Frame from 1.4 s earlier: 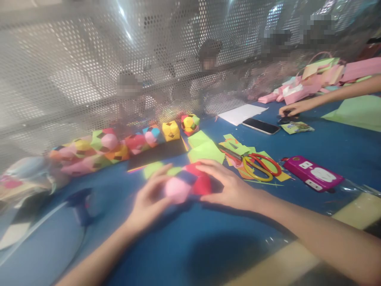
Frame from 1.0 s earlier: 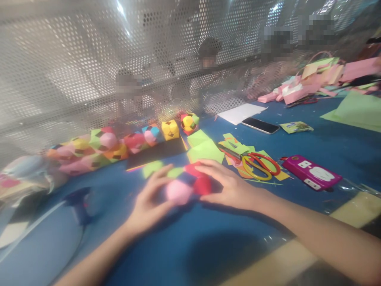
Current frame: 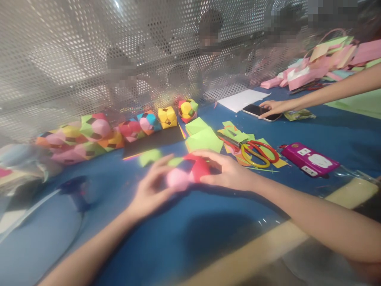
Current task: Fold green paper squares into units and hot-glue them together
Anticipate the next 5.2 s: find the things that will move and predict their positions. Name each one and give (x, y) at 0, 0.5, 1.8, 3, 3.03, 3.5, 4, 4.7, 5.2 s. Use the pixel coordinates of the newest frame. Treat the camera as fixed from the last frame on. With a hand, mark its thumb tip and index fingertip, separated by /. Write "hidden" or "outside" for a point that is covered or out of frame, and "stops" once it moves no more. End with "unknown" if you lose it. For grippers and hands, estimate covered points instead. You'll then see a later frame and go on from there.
pink, red and green origami ball: (187, 172) (186, 173) (182, 183) (180, 184) (180, 184) (180, 184) (178, 181) (180, 182) (182, 176)
left hand: (175, 189)/(176, 171) (171, 183)/(174, 163) (168, 184)/(176, 167) (165, 179)/(175, 168) stops
right hand: (200, 180)/(191, 155) (196, 175)/(190, 156) (187, 199)/(182, 165) (189, 198)/(183, 166) (189, 198)/(183, 167) (189, 195)/(183, 168) (189, 187)/(184, 165) (190, 186)/(182, 168) (192, 177)/(187, 159)

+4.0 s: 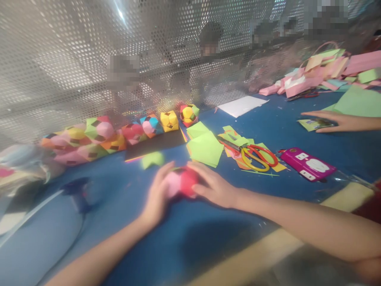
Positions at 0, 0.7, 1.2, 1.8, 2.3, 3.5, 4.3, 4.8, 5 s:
pink, red and green origami ball: (181, 183) (182, 184) (183, 178) (184, 178) (184, 179) (132, 141) (133, 149) stops
right hand: (191, 189)/(186, 167) (192, 188)/(184, 170) (194, 179)/(189, 162) (194, 177)/(188, 165) (194, 178)/(188, 166) (196, 175)/(190, 167) (200, 168)/(198, 154) (211, 160)/(211, 166) (210, 156)/(211, 160)

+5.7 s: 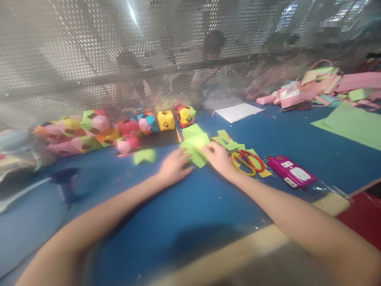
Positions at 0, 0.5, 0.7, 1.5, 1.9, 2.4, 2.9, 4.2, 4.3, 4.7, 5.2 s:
light green paper square: (196, 149) (217, 129) (206, 138) (189, 185) (189, 188) stops
left hand: (193, 168)/(193, 157) (197, 159)/(198, 153) (189, 152)/(190, 148) (174, 180)/(179, 172) (174, 182)/(181, 177) (172, 182)/(178, 184) (173, 184)/(177, 187) (174, 183)/(176, 185) (174, 183)/(177, 185) stops
right hand: (203, 146)/(209, 154) (232, 122)/(231, 130) (222, 127)/(222, 133) (196, 177)/(189, 174) (193, 180)/(191, 181) (197, 187)/(203, 195) (200, 189)/(209, 198) (201, 191)/(212, 201) (201, 191)/(211, 201) (202, 191)/(211, 201) (204, 197)/(213, 206)

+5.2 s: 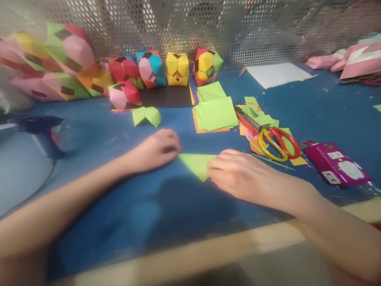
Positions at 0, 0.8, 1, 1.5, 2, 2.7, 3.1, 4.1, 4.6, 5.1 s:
light green paper square: (200, 164) (196, 162) (198, 163) (197, 164) (198, 167) (201, 165) (203, 164) (207, 162) (192, 139) (195, 145)
left hand: (178, 151)/(181, 154) (216, 214)/(205, 196) (216, 214)/(204, 197) (213, 209)/(204, 194) (202, 190)/(196, 180) (201, 190)/(194, 179) (202, 189)/(193, 176) (195, 175)/(197, 161) (184, 151)/(183, 148) (181, 147)/(179, 144)
right hand: (216, 176)/(225, 187) (216, 167)/(209, 175) (210, 159)/(197, 163) (195, 156)/(186, 157) (192, 157)/(186, 158) (206, 152)/(207, 156) (216, 152)/(209, 156) (238, 153)/(236, 159) (199, 151)/(208, 141) (212, 143)/(209, 141)

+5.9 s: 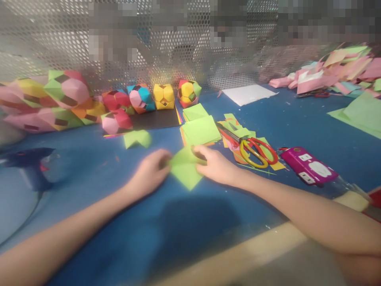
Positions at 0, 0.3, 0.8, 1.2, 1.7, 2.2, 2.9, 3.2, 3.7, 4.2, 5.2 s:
light green paper square: (187, 167) (188, 171) (186, 177) (185, 176) (185, 177) (186, 176) (185, 176) (187, 176) (192, 177) stops
left hand: (168, 165)/(172, 160) (167, 165)/(172, 162) (166, 165)/(170, 169) (166, 165)/(170, 169) (171, 165)/(172, 168) (172, 166)/(173, 168) (165, 162)/(169, 165) (171, 167)/(178, 169) (183, 181)/(184, 186) (188, 182)/(191, 183) (186, 183)/(188, 183)
right hand: (197, 166)/(191, 158) (192, 160)/(193, 163) (194, 175)/(190, 178) (193, 180)/(194, 182) (194, 179)/(199, 184) (195, 182)/(199, 185) (199, 188)/(204, 194) (204, 193)/(197, 192) (219, 187)/(222, 193) (208, 180)/(197, 177) (213, 180)/(200, 172)

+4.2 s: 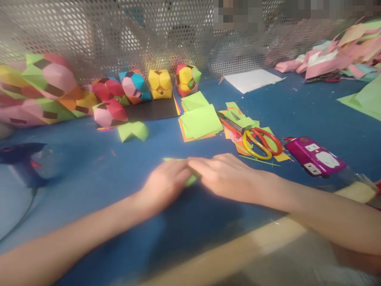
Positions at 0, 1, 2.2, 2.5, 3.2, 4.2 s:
light green paper square: (189, 172) (191, 171) (186, 163) (186, 154) (186, 163) (187, 174)
left hand: (187, 175)/(191, 177) (185, 176)/(188, 176) (172, 160)/(172, 161) (172, 161)/(172, 162) (168, 162)/(174, 149) (169, 167)/(181, 161)
right hand: (208, 173)/(197, 170) (213, 173)/(200, 165) (199, 152)/(202, 143) (196, 150)/(199, 123) (198, 160)/(188, 134) (200, 163)/(186, 157)

